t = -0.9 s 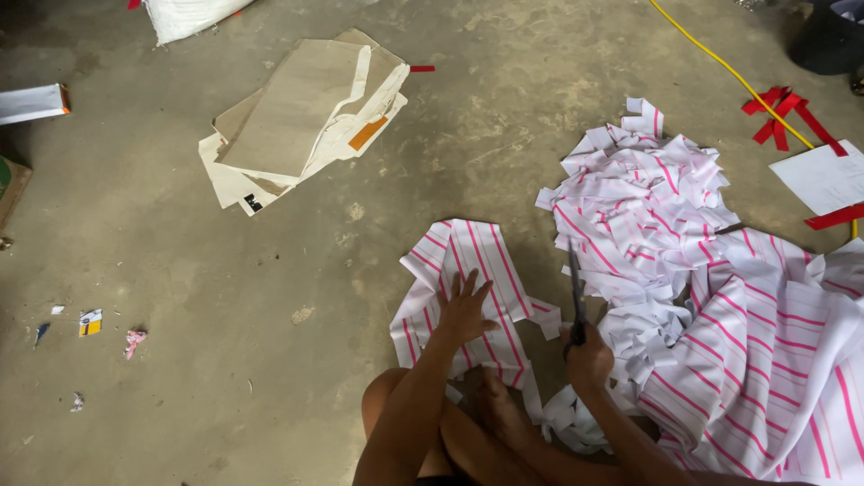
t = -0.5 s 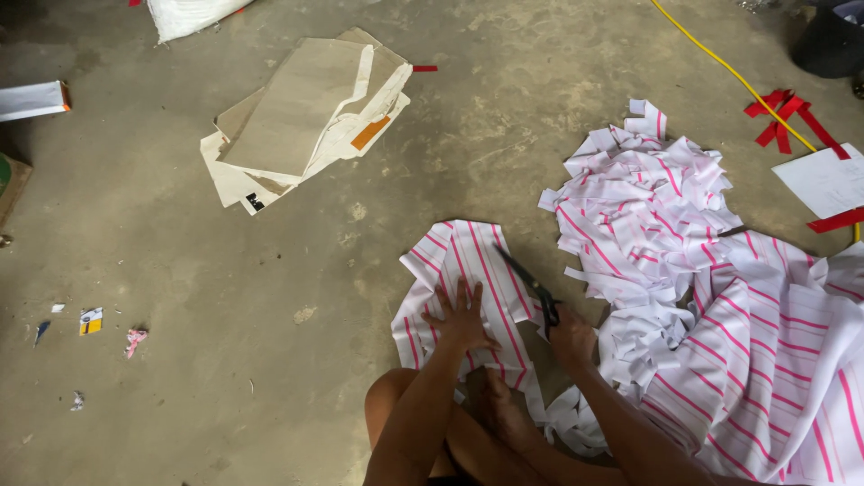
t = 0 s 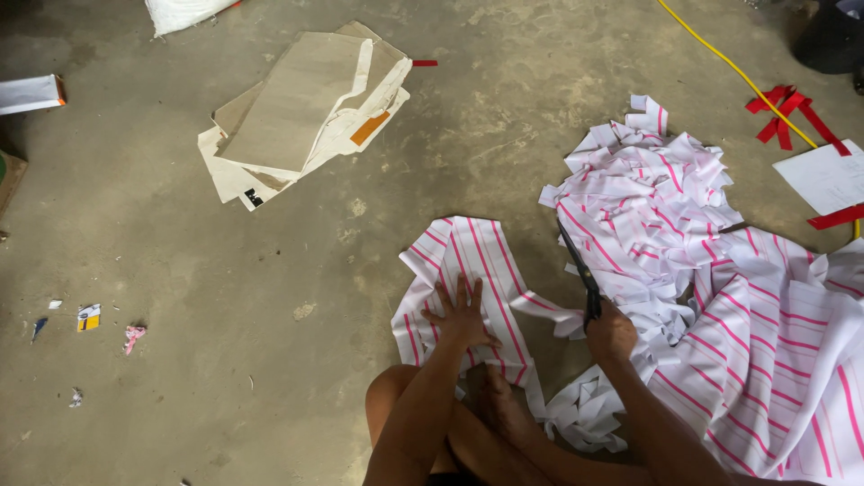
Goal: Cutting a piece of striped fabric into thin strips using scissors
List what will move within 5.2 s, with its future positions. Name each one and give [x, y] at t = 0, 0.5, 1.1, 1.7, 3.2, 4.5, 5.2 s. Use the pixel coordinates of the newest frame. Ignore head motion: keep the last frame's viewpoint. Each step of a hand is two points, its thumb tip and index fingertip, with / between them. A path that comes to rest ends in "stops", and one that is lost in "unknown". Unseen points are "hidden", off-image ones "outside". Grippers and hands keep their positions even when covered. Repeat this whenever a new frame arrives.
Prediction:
black scissors: [585, 275] [558, 381] [527, 341] [524, 340] [544, 341] [557, 288] [545, 279]
small pink-striped white fabric piece: [467, 294] [468, 293] [467, 294] [466, 292] [469, 291] [474, 315] [473, 314]
left hand: [497, 347]/[478, 282] [504, 358]/[481, 284] [505, 361]/[483, 287] [504, 360]/[482, 285] [464, 307]/[464, 298] [487, 341]/[476, 281] [483, 312]/[465, 268]
right hand: [596, 313]/[597, 313] [549, 395]/[564, 416] [517, 358]/[533, 376] [520, 364]/[530, 377] [534, 357]/[548, 366] [577, 323]/[585, 317] [565, 320]/[563, 319]

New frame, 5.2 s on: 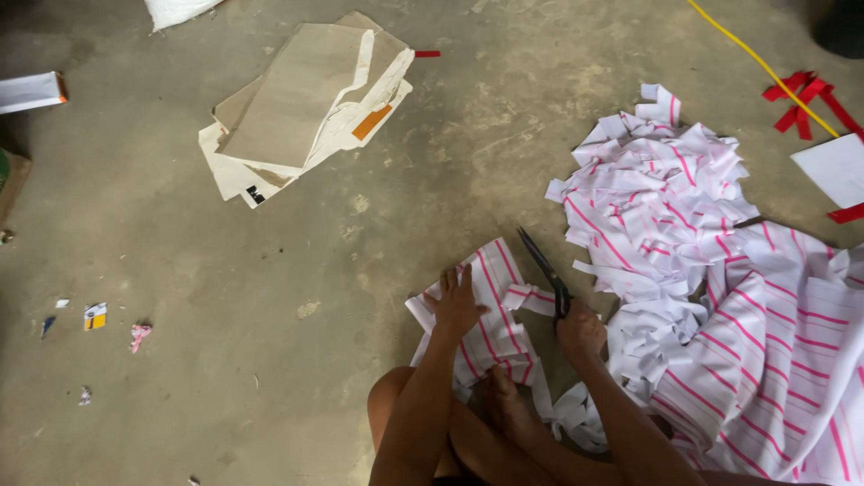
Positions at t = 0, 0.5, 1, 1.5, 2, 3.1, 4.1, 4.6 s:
black scissors: [551, 275] [611, 288] [555, 381] [530, 345] [528, 341] [527, 334] [511, 307] [504, 294]
left hand: [487, 310]/[469, 265] [471, 292]/[454, 270] [504, 332]/[465, 271] stops
right hand: [571, 318]/[569, 316] [625, 332]/[632, 339] [543, 397]/[571, 420] [520, 363]/[539, 382] [522, 362]/[535, 377] [518, 348]/[533, 365] [498, 322]/[518, 336] [499, 314]/[519, 322]

